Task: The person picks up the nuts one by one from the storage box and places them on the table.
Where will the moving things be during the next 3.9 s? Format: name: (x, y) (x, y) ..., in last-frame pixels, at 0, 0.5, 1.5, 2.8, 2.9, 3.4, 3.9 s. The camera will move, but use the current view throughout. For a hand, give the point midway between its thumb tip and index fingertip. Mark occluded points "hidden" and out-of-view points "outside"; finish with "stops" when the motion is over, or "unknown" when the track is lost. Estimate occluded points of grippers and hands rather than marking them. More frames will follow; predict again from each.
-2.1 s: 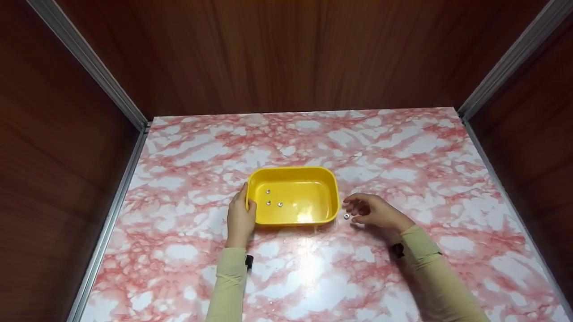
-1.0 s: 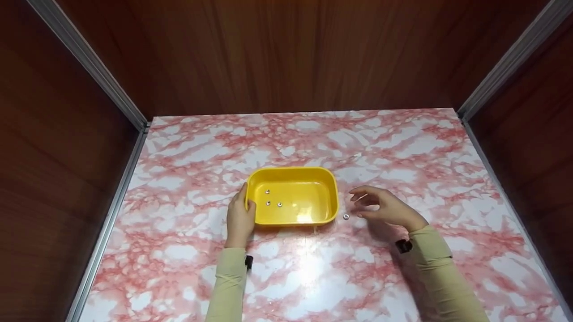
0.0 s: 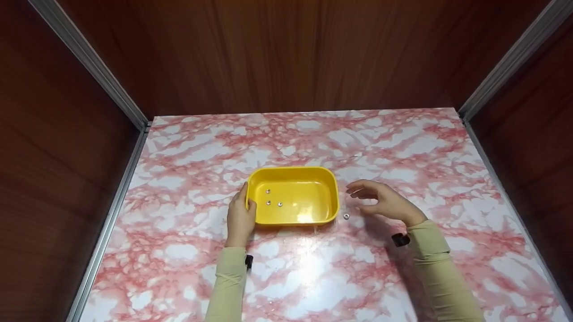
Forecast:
right hand: (355, 195) (350, 191) (340, 182) (322, 178) (320, 177) (313, 174) (305, 172)

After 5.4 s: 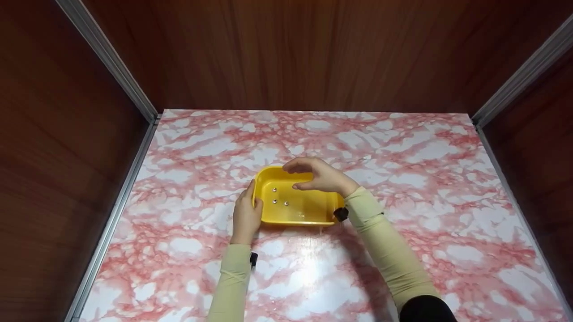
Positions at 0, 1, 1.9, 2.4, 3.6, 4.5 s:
right hand: (293, 175) (291, 177) (289, 176) (290, 175) (288, 187) (288, 194)

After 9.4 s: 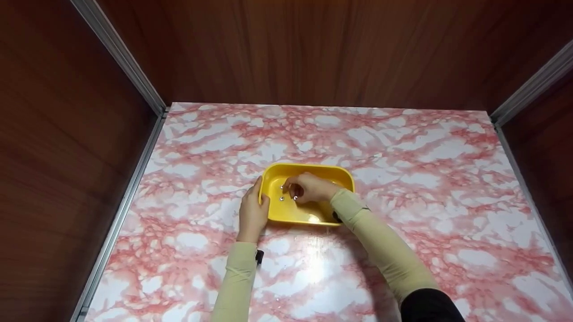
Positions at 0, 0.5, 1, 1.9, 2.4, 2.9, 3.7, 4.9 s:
small silver metal nut: (295, 198) (295, 198) (294, 198) (292, 196) (293, 194) (293, 190) (299, 187) (309, 186)
right hand: (294, 193) (295, 193) (295, 193) (293, 191) (293, 189) (295, 188) (300, 183) (310, 182)

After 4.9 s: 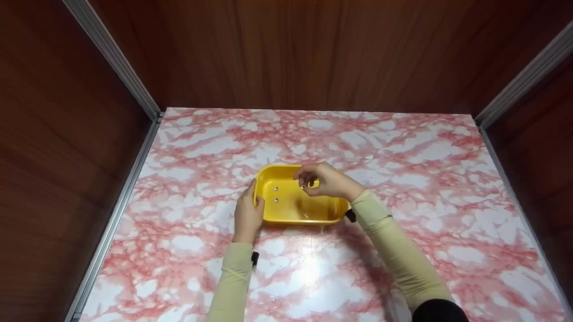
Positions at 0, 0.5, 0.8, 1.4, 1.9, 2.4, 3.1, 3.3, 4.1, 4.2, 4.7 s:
small silver metal nut: (303, 187) (308, 187) (311, 188) (319, 188) (325, 188) (333, 189) (341, 190) (344, 191) (355, 197) stops
right hand: (303, 182) (308, 184) (312, 184) (319, 184) (326, 184) (334, 186) (342, 185) (345, 187) (355, 194) stops

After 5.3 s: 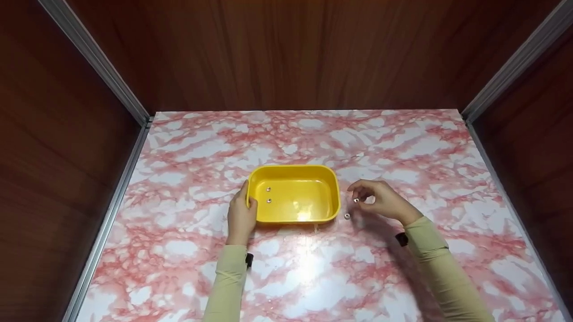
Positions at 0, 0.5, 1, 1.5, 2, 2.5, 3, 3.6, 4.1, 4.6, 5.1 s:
small silver metal nut: (356, 200) (359, 204) (360, 208) (358, 211) (358, 213) stops
right hand: (356, 196) (359, 199) (360, 203) (358, 206) (358, 207) (358, 209) stops

